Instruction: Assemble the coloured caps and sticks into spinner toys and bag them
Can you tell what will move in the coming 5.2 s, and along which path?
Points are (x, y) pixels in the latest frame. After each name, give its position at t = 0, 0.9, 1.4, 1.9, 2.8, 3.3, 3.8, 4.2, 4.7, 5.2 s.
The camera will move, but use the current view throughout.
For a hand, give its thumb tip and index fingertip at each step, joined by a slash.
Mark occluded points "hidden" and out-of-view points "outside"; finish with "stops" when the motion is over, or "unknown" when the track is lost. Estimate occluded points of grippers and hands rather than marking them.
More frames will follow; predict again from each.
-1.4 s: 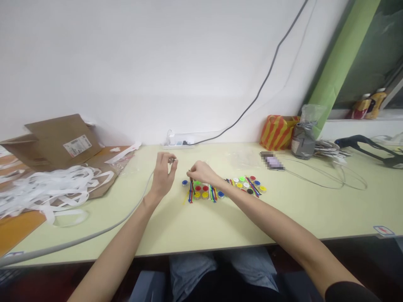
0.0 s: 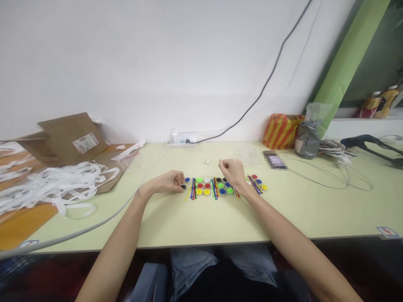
white cap: (208, 161) (208, 161) (208, 161) (208, 165) (207, 173) (207, 170) (210, 169) (203, 164) (182, 177) (184, 193)
white stick: (206, 162) (206, 162) (206, 162) (207, 165) (209, 172) (209, 169) (212, 166) (210, 170) (217, 158) (218, 157)
left hand: (185, 192)/(183, 186) (186, 194)/(176, 191) (187, 186)/(175, 189) (189, 167)/(186, 164) (208, 171)/(208, 172) (208, 169)/(210, 164) (210, 170)/(209, 172) (203, 165)/(201, 162) (185, 178)/(183, 175) (186, 195)/(189, 194)
right hand: (221, 161)/(227, 172) (219, 163)/(225, 174) (212, 161)/(210, 158) (206, 156)/(203, 156) (209, 170)/(213, 168) (209, 169)/(211, 167) (210, 170)/(213, 170) (208, 170)/(210, 172) (215, 160)/(218, 163) (215, 160)/(217, 164)

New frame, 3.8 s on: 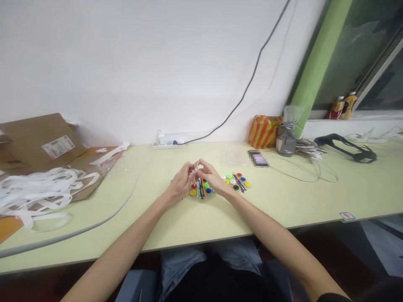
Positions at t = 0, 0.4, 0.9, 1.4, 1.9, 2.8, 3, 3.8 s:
white cap: (195, 170) (188, 165) (167, 179) (170, 196) stops
white stick: (197, 167) (195, 171) (202, 159) (202, 158) (201, 161) (176, 187) (178, 190) (178, 190)
left hand: (195, 172)/(195, 173) (188, 166)/(186, 164) (170, 181)/(168, 177) (172, 198)/(175, 196) (170, 196)/(171, 193) (151, 158)/(152, 153) (152, 160)/(152, 156) (161, 171)/(159, 174)
right hand: (194, 171)/(198, 171) (192, 171)/(196, 173) (200, 161)/(203, 164) (200, 161)/(202, 165) (199, 163)/(201, 166) (178, 182)/(181, 182) (188, 172)/(190, 177) (225, 172)/(229, 170)

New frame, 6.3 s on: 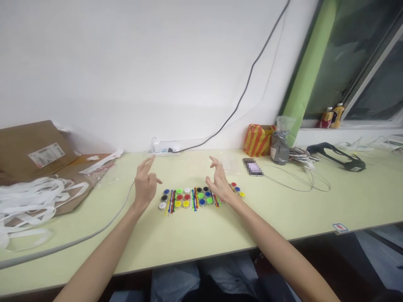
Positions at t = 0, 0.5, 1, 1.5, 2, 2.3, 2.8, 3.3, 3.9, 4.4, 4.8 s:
left hand: (153, 171)/(162, 161) (170, 174)/(153, 155) (168, 176)/(160, 155) (164, 174)/(161, 162) (157, 178)/(162, 178) (156, 181)/(155, 185) (156, 182)/(151, 185) (162, 171)/(164, 172) (169, 176)/(172, 178) (174, 182)/(177, 183) (172, 182)/(178, 184)
right hand: (209, 178)/(208, 162) (208, 181)/(199, 167) (208, 182)/(201, 162) (208, 183)/(200, 162) (218, 179)/(208, 160) (218, 183)/(203, 170) (215, 182)/(204, 182) (213, 178)/(208, 180) (212, 175)/(212, 180) (227, 172)/(223, 171) (234, 183)/(235, 182)

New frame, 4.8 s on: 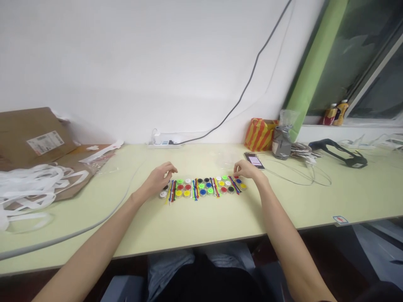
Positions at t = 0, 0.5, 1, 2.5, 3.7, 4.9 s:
red cap: (236, 175) (235, 173) (211, 164) (200, 169) stops
yellow stick: hidden hidden hidden (232, 180) (208, 163) (199, 169)
left hand: (171, 172)/(177, 175) (173, 172)/(179, 174) (206, 175)/(206, 159) (199, 174)/(202, 170) (201, 174)/(200, 174) (198, 172)/(196, 173)
right hand: (234, 176)/(235, 175) (236, 175)/(235, 174) (212, 164)/(212, 164) (234, 180)/(234, 181) (207, 167)/(210, 164) (200, 172)/(197, 171)

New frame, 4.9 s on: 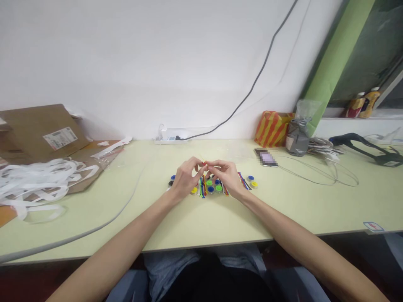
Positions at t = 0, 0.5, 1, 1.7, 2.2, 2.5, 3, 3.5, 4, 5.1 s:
blue cap: (251, 178) (251, 178) (251, 178) (251, 178) (251, 178) (251, 178) (251, 177) (220, 165) (215, 169) (213, 171)
left hand: (206, 167)/(203, 169) (210, 169)/(209, 163) (198, 166)/(202, 153) (199, 168)/(204, 157) (199, 169)/(205, 158) (200, 169)/(207, 158) (202, 170)/(210, 158) (214, 175)/(212, 162) (214, 175)/(215, 168) (213, 175)/(211, 173)
right hand: (208, 167)/(204, 166) (212, 160)/(213, 161) (207, 165)/(208, 164) (208, 164)/(207, 163) (208, 165)/(206, 162) (233, 170)/(229, 169) (252, 178)/(252, 177) (220, 167)/(221, 165) (216, 173)/(215, 170) (246, 178)/(243, 179)

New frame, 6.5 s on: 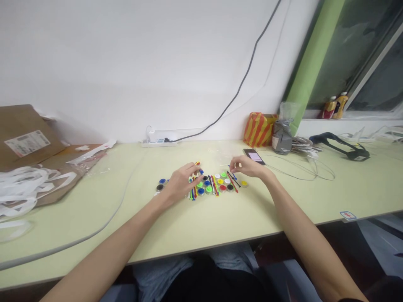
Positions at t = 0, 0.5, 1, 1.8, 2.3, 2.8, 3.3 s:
blue cap: (201, 172) (203, 172) (206, 174) (203, 173) (200, 173) (206, 161) (201, 168)
blue stick: (232, 171) (210, 170) (208, 173) (206, 174) (204, 173) (203, 162) (198, 170)
left hand: (202, 176)/(203, 173) (204, 176)/(201, 182) (208, 180)/(210, 175) (207, 177)/(211, 169) (204, 175)/(204, 165) (191, 168)/(191, 156) (187, 168)/(190, 156)
right hand: (232, 171)/(231, 172) (213, 169)/(213, 170) (209, 171)/(209, 172) (209, 174)/(208, 177) (207, 173)/(205, 172) (208, 160)/(208, 161) (204, 168)/(192, 162)

